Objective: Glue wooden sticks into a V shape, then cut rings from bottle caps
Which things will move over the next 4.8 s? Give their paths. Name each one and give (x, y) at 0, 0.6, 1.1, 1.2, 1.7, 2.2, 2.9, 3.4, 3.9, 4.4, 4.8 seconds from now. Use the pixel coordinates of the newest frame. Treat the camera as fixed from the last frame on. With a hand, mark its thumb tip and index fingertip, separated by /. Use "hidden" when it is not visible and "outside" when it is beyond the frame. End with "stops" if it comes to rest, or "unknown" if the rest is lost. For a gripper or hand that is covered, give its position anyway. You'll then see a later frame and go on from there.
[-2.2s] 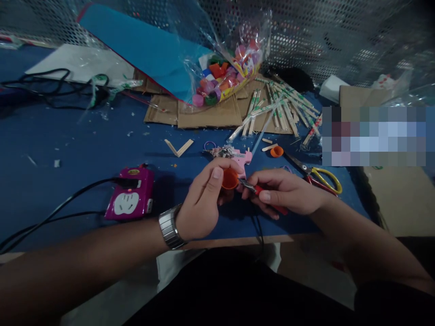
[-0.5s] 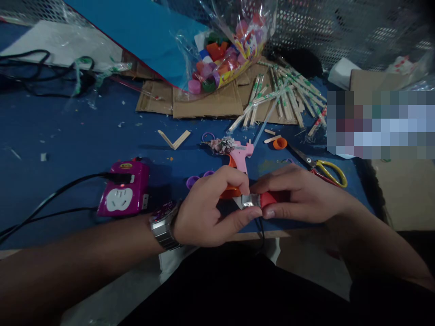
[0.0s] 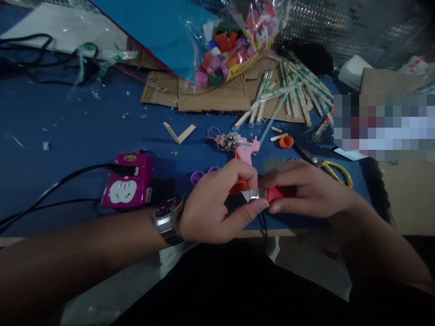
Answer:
orange bottle cap: (239, 187) (241, 182) (246, 185) (245, 184) (241, 184) (246, 183) (247, 183) (247, 181) (251, 182) (245, 182) (251, 183)
left hand: (268, 205)/(255, 190) (266, 198)/(254, 183) (268, 201)/(257, 188) (268, 200)/(256, 186) (269, 200)/(254, 184) (269, 199)/(256, 184) (270, 201)/(257, 184) (273, 199)/(257, 179) (270, 199)/(260, 181) (277, 200)/(255, 178) (274, 200)/(258, 182)
right hand: (268, 216)/(254, 198) (268, 211)/(259, 197) (267, 213)/(253, 198) (267, 211)/(253, 196) (271, 210)/(260, 196) (269, 209)/(260, 197) (269, 210)/(258, 197) (272, 207)/(257, 194) stops

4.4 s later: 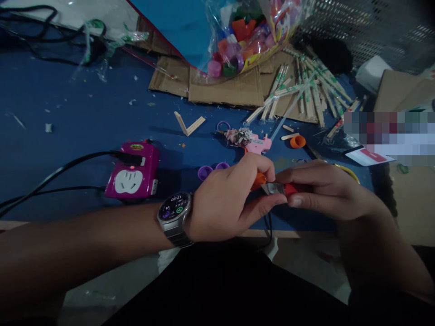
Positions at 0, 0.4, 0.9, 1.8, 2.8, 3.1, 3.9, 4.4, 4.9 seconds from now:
orange bottle cap: (260, 180) (266, 181) (262, 175) hidden (259, 178) (257, 176) (254, 172) (255, 174) (256, 170)
red and black utility knife: (291, 189) (289, 190) (290, 186) (285, 187) (289, 186) (287, 185) (286, 181) (286, 181) (285, 178)
left hand: (294, 202)/(270, 177) (292, 202)/(273, 182) (287, 196)/(270, 173) (279, 191)/(271, 171) (283, 194)/(271, 174) (281, 193)/(270, 173) (276, 188)/(266, 171) (274, 188)/(266, 172) (285, 191)/(265, 162)
right hand: (285, 208)/(267, 193) (283, 208)/(268, 197) (283, 202)/(266, 189) (277, 200)/(271, 194) (281, 202)/(273, 192) (277, 203)/(274, 193) (275, 198)/(264, 179) (278, 194)/(269, 175) (278, 187)/(267, 171)

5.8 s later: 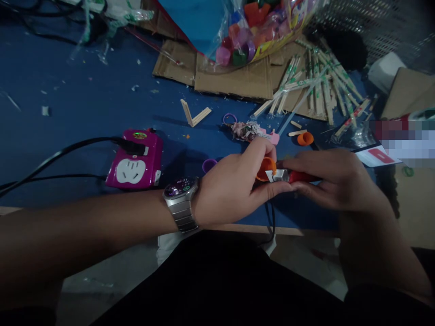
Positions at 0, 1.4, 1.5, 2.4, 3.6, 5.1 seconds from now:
left hand: (290, 188)/(273, 164) (286, 187)/(272, 170) (287, 186)/(273, 171) (299, 188)/(273, 149) (291, 181)/(268, 162) (296, 185)/(275, 149)

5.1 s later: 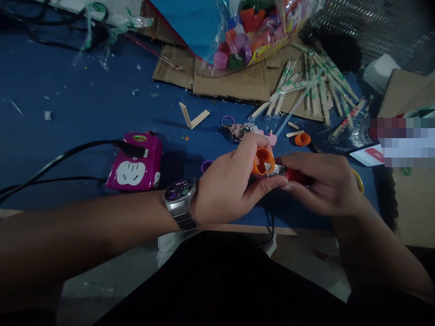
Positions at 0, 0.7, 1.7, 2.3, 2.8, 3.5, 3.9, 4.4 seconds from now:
orange bottle cap: (264, 163) (268, 165) (272, 178) (270, 175) (278, 168) (275, 155) (276, 154) (274, 157)
red and black utility knife: (294, 176) (296, 175) (312, 173) (310, 164) (323, 158) (316, 193) (320, 196) (323, 198)
left hand: (292, 185)/(272, 150) (296, 190)/(277, 158) (300, 195)/(277, 189) (288, 192)/(277, 183) (276, 172)/(281, 168) (287, 170)/(276, 158) (288, 167)/(281, 161) (289, 170)/(272, 161)
right hand: (277, 189)/(272, 168) (280, 190)/(272, 170) (284, 201)/(283, 190) (281, 190)/(280, 180) (297, 174)/(287, 163) (302, 167)/(285, 204) (300, 166)/(289, 185) (297, 169)/(296, 191)

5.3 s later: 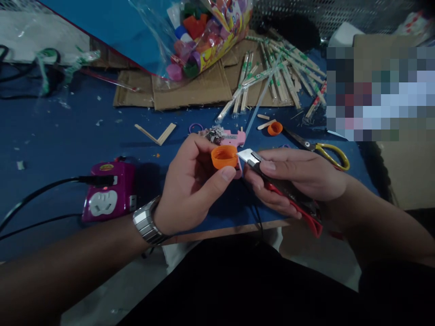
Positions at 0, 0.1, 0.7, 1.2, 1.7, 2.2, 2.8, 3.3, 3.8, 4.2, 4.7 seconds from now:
orange bottle cap: (224, 158) (225, 159) (228, 161) (229, 163) (229, 162) (227, 160) (227, 160) (227, 161) (227, 159) (231, 164) (237, 172)
red and black utility knife: (281, 187) (281, 190) (283, 193) (282, 192) (281, 190) (283, 191) (283, 191) (280, 191) (286, 190) (283, 188) (276, 158)
left hand: (236, 169)/(227, 160) (237, 171)/(228, 161) (241, 175)/(227, 164) (242, 176)/(228, 167) (244, 173)/(226, 166) (242, 170)/(224, 166) (245, 172)/(224, 167) (245, 174)/(224, 165) (243, 169)/(224, 165) (241, 169)/(229, 171) (254, 191)/(233, 174)
right hand: (256, 163)/(260, 187) (255, 164)/(261, 188) (254, 168)/(260, 193) (251, 168)/(258, 192) (248, 166)/(256, 190) (248, 168)/(255, 190) (248, 167)/(258, 189) (247, 168)/(256, 190) (250, 166)/(259, 188) (254, 164)/(263, 186) (246, 175)/(254, 169)

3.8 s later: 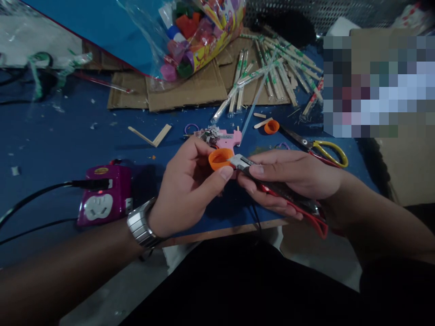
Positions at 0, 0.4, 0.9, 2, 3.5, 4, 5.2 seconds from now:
orange bottle cap: (221, 159) (225, 165) (232, 172) (227, 165) (212, 153) (215, 157) (215, 152)
red and black utility knife: (281, 190) (277, 188) (270, 157) (268, 151) (270, 203) (272, 203) (278, 207)
left hand: (237, 169)/(219, 166) (235, 169)/(224, 171) (250, 192)/(228, 174) (223, 163)/(229, 167) (202, 145)/(222, 155) (204, 151)/(226, 158) (211, 146)/(226, 157)
right hand: (244, 166)/(254, 188) (248, 164)/(258, 186) (239, 176)/(249, 169) (239, 167)/(247, 167) (244, 165)/(240, 190) (243, 167)/(239, 192) (244, 163)/(243, 191)

